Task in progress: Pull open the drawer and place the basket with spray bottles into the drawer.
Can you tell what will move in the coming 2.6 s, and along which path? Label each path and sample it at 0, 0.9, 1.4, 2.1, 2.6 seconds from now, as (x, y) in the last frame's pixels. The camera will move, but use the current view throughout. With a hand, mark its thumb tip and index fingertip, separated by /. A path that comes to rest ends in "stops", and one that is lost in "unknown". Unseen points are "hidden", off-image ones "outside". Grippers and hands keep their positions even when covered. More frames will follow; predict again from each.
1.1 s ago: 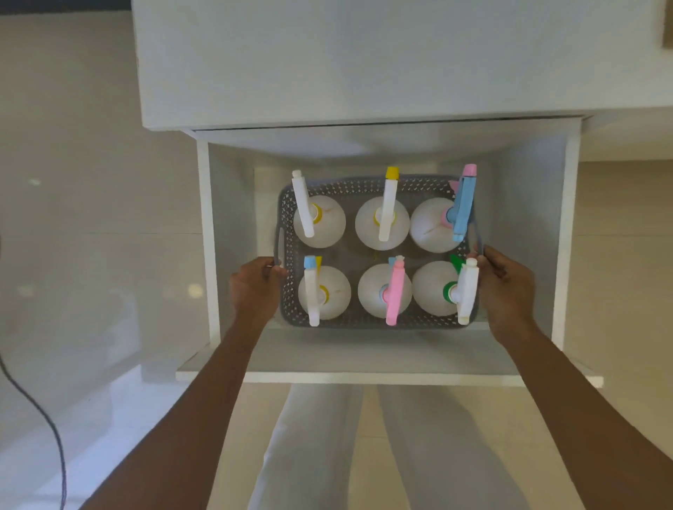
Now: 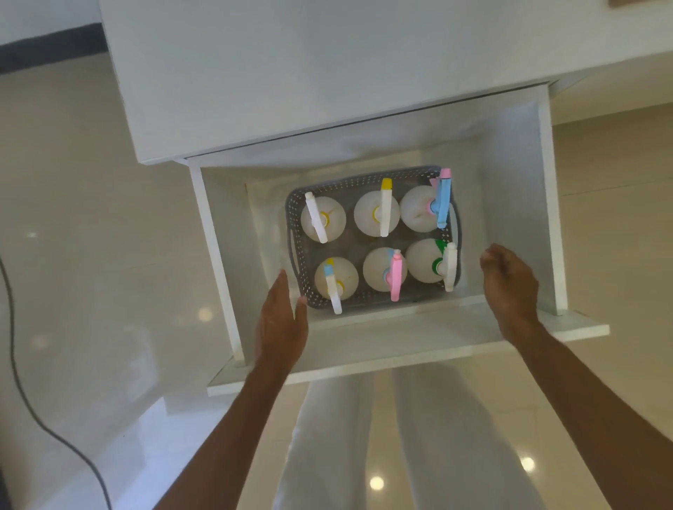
white drawer: (381, 240) (390, 270) (380, 219) (367, 152) hidden
left hand: (300, 301)/(282, 275) (386, 410)/(358, 366) (365, 362)/(350, 313) (347, 257)/(326, 202) (366, 191)/(328, 131)
right hand: (487, 257)/(486, 255) (440, 388)/(444, 342) (437, 344)/(436, 289) (417, 226)/(422, 166) (436, 170)/(434, 100)

